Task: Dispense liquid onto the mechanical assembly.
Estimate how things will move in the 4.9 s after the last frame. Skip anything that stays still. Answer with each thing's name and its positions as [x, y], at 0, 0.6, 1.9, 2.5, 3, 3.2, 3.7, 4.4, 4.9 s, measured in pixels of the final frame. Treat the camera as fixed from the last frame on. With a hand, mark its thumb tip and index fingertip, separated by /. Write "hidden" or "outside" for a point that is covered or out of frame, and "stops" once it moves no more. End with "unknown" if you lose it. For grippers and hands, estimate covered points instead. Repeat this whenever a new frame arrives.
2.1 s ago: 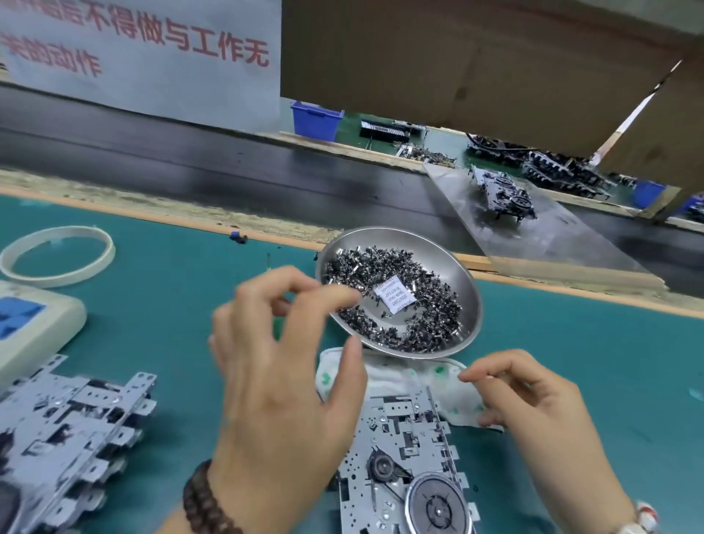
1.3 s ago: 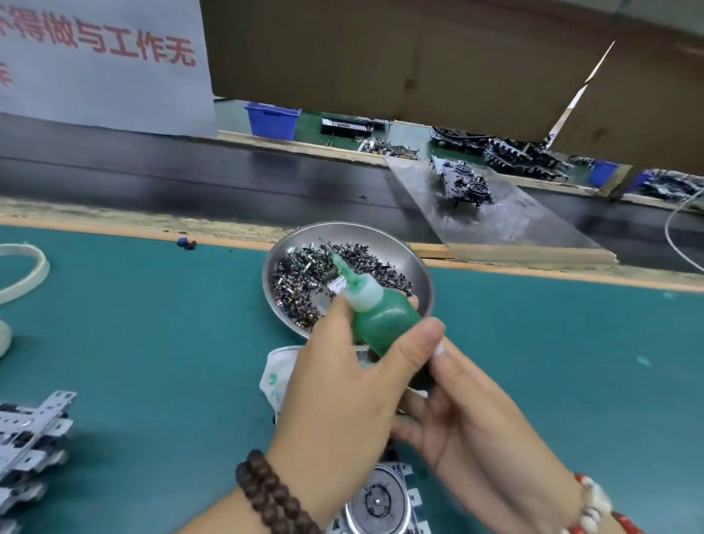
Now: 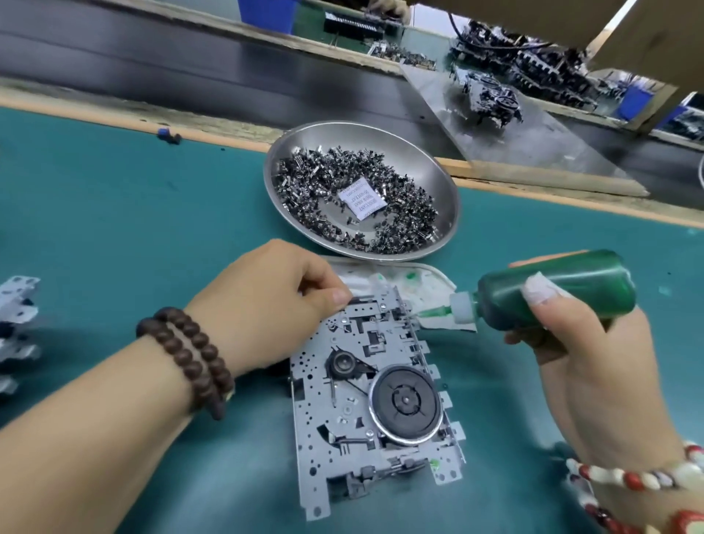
green squeeze bottle: [547, 292] [534, 296] [540, 295] [544, 294] [554, 290] [577, 280] [459, 317] [438, 333] [459, 329]
metal cassette mechanism with black flywheel: [374, 396] [382, 389] [379, 389] [379, 389] [378, 389] [379, 393] [384, 390] stops
right hand: [529, 302]/[513, 278] [541, 297]/[509, 279] [537, 289]/[509, 279] [533, 290]/[522, 276] [537, 284]/[529, 282] [572, 263]/[571, 273] [451, 317]/[436, 311] [426, 355]/[428, 322] [442, 325]/[434, 323]

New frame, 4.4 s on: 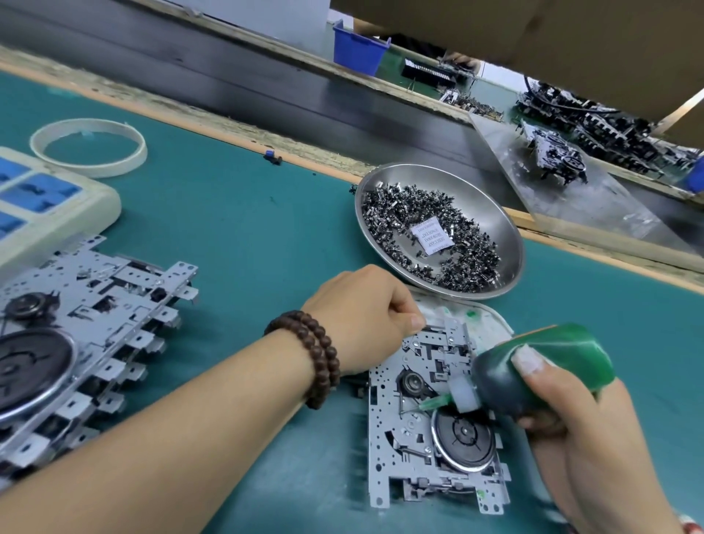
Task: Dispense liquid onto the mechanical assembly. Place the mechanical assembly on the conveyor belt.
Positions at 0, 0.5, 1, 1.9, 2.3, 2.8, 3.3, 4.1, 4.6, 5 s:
green squeeze bottle: [536, 370] [542, 371] [586, 357] [596, 352] [559, 379] [565, 372] hidden hidden hidden hidden
metal cassette mechanism with black flywheel: [435, 418] [434, 417] [424, 414] [425, 411] [439, 361] [586, 171] [611, 188] [563, 194] [567, 195] [573, 186]
left hand: [428, 309]/[414, 335] [427, 309]/[416, 333] [424, 310]/[418, 336] [422, 322]/[425, 344] [440, 271]/[439, 299] [612, 68]/[594, 100] [602, 121]/[581, 127] [548, 184]/[529, 169] [557, 185]/[534, 167] [498, 146]/[503, 140]
right hand: [513, 388]/[506, 360] [514, 365]/[511, 362] [568, 352]/[542, 320] [602, 353]/[548, 312] [515, 415]/[526, 355] outside [654, 184]/[619, 190] [585, 209]/[577, 212] [583, 223]/[580, 222] [601, 233]/[596, 217]

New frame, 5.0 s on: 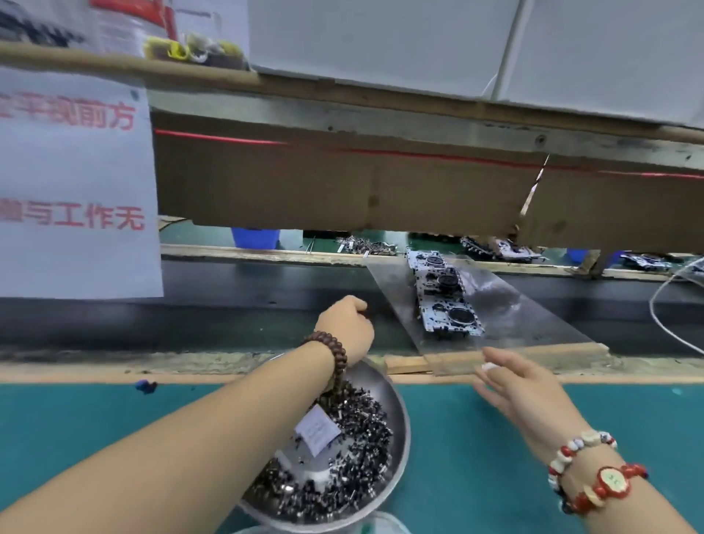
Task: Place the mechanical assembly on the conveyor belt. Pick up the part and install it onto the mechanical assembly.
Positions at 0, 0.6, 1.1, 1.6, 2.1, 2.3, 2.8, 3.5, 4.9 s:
left hand: [360, 314]/[368, 303] [28, 510]/[67, 465] outside outside outside outside outside [249, 407]/[209, 430] outside
right hand: [480, 369]/[474, 350] outside outside outside outside/[466, 506] outside [283, 476]/[296, 452] [311, 455]/[298, 473] [337, 472]/[326, 478]

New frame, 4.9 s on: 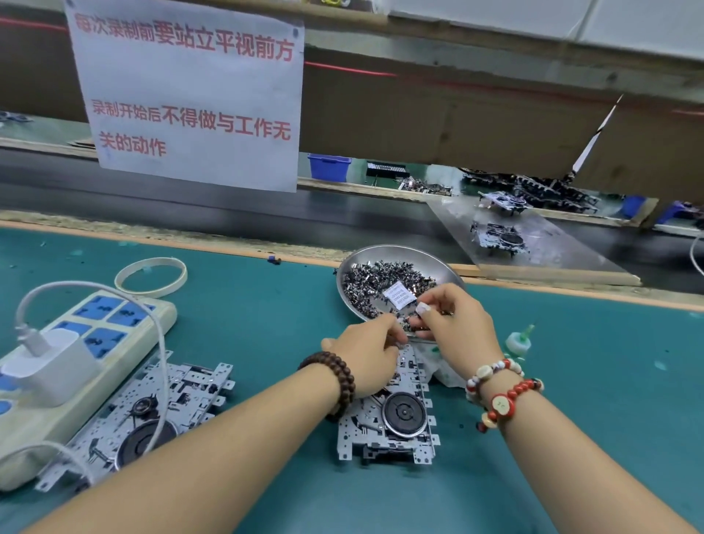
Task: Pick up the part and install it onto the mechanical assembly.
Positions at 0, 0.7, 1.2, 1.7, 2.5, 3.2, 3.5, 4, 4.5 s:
small metal part: [417, 303] [406, 335] [404, 353] [409, 358] [407, 357] [406, 364] stops
left hand: [395, 336]/[410, 337] [396, 335]/[407, 342] [404, 344]/[407, 351] [411, 349]/[403, 360] [412, 350]/[406, 360] [407, 353]/[403, 366] [407, 352]/[403, 367] [408, 355]/[403, 367] [406, 355]/[409, 363]
right hand: [422, 306]/[418, 304] [413, 335]/[410, 332] [403, 350]/[409, 351] [408, 361]/[406, 353] [404, 359]/[407, 364] [407, 360]/[413, 369] [407, 361]/[411, 368] [407, 369]/[406, 362] [411, 375]/[409, 356]

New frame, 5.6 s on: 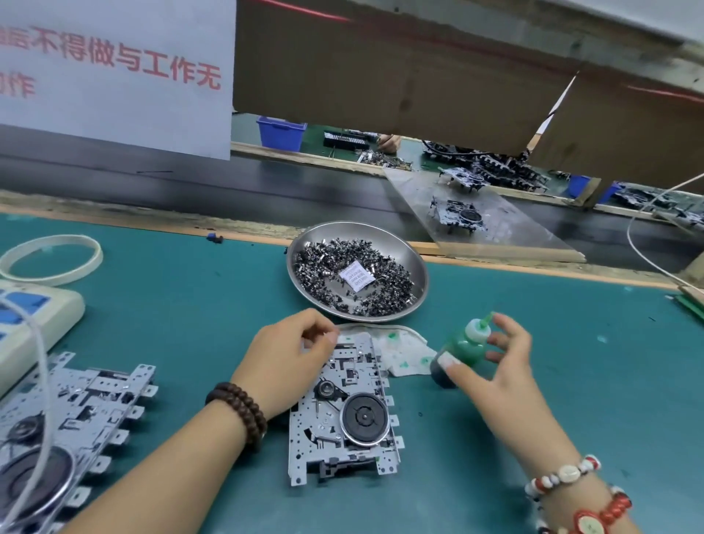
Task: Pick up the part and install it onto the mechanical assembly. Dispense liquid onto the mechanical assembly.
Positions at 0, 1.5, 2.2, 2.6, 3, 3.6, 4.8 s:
green squeeze bottle: [460, 357] [440, 329] stops
left hand: [336, 327]/[342, 336] [330, 331]/[324, 355] stops
right hand: [439, 357]/[478, 317] [443, 330]/[437, 321] [440, 333]/[435, 324] [441, 333]/[434, 323] stops

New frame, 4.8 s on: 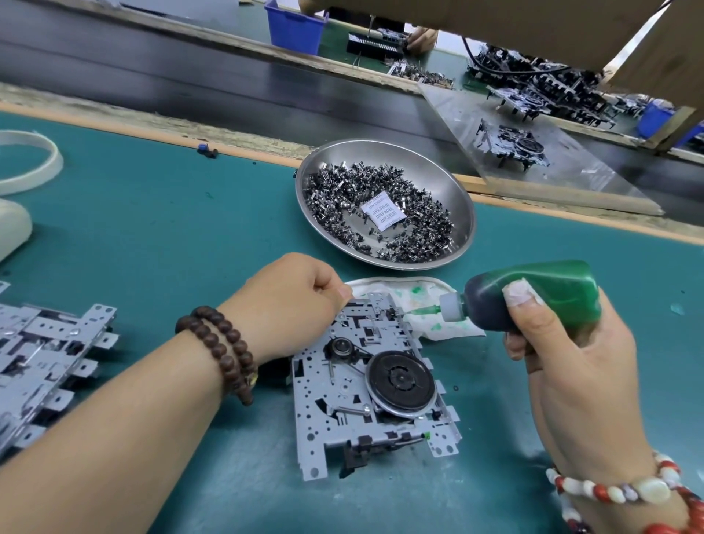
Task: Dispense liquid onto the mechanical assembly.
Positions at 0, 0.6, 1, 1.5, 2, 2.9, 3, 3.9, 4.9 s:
green squeeze bottle: [526, 297] [533, 295] [544, 288] [509, 293] [492, 297] [492, 295] [489, 296] [497, 302] [489, 288]
metal cassette mechanism with black flywheel: [372, 377] [373, 377] [388, 385] stops
left hand: [351, 278]/[342, 310] [352, 279]/[346, 310] [360, 268]/[354, 302] [359, 267]/[355, 300] [357, 268]/[356, 302] [359, 262]/[360, 295] stops
right hand: [533, 293]/[509, 282] [532, 279]/[515, 283] [558, 274]/[522, 273] [539, 273]/[489, 273] [540, 277]/[465, 279] [522, 277]/[453, 287] [523, 279]/[449, 283] [528, 273]/[466, 283] [570, 301]/[464, 275]

